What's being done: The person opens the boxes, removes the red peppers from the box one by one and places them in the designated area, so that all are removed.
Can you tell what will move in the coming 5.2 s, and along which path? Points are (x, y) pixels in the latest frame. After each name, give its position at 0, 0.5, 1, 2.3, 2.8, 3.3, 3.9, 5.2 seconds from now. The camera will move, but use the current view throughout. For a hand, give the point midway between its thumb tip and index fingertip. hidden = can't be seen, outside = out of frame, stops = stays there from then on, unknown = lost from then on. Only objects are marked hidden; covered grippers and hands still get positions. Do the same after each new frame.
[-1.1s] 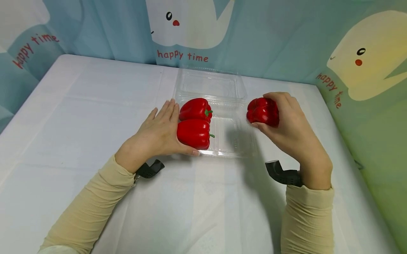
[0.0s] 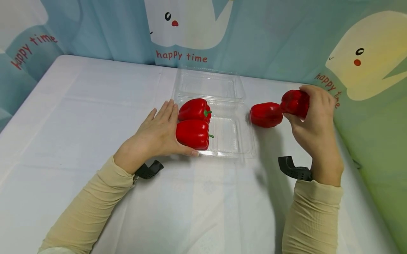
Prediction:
red bell pepper: (296, 104) (303, 107) (300, 112) (292, 119) (293, 119) stops
right hand: (301, 100) (309, 102) (307, 108) (299, 119) (302, 118) (304, 107) (286, 98) (206, 134)

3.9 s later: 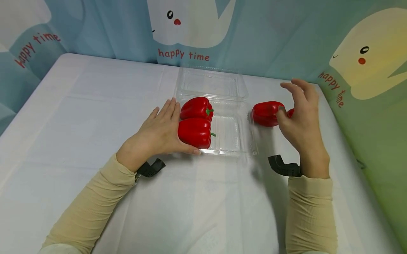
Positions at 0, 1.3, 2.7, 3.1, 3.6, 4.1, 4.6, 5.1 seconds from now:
red bell pepper: (195, 133) (194, 133) (215, 136) (215, 136) (213, 136) (217, 135) (225, 134) (224, 135)
right hand: (289, 96) (208, 133) (225, 136) (221, 137) (216, 136) (219, 135) (228, 133) (225, 135)

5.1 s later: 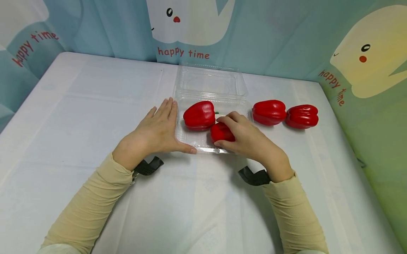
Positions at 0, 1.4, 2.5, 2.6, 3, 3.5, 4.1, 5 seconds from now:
red bell pepper: (224, 134) (259, 122) (271, 135) (270, 138) stops
red bell pepper: (199, 116) (199, 116) (199, 116) (199, 116) (199, 116) (199, 116) (199, 116) (211, 124)
right hand: (225, 134) (257, 117) (270, 131) (269, 135) (268, 135) (253, 123) (214, 120) (214, 122)

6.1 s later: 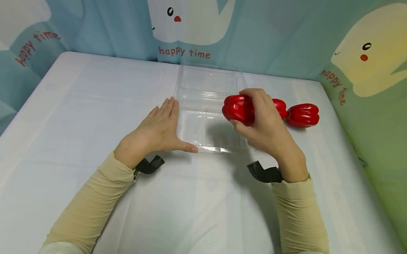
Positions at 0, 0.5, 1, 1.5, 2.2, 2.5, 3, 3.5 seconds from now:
red bell pepper: (239, 110) (253, 108) (277, 107) (290, 112) (304, 122) (306, 129) (302, 136) hidden
right hand: (245, 108) (260, 105) (283, 104) (298, 109) (313, 121) (312, 127) (306, 136) unknown

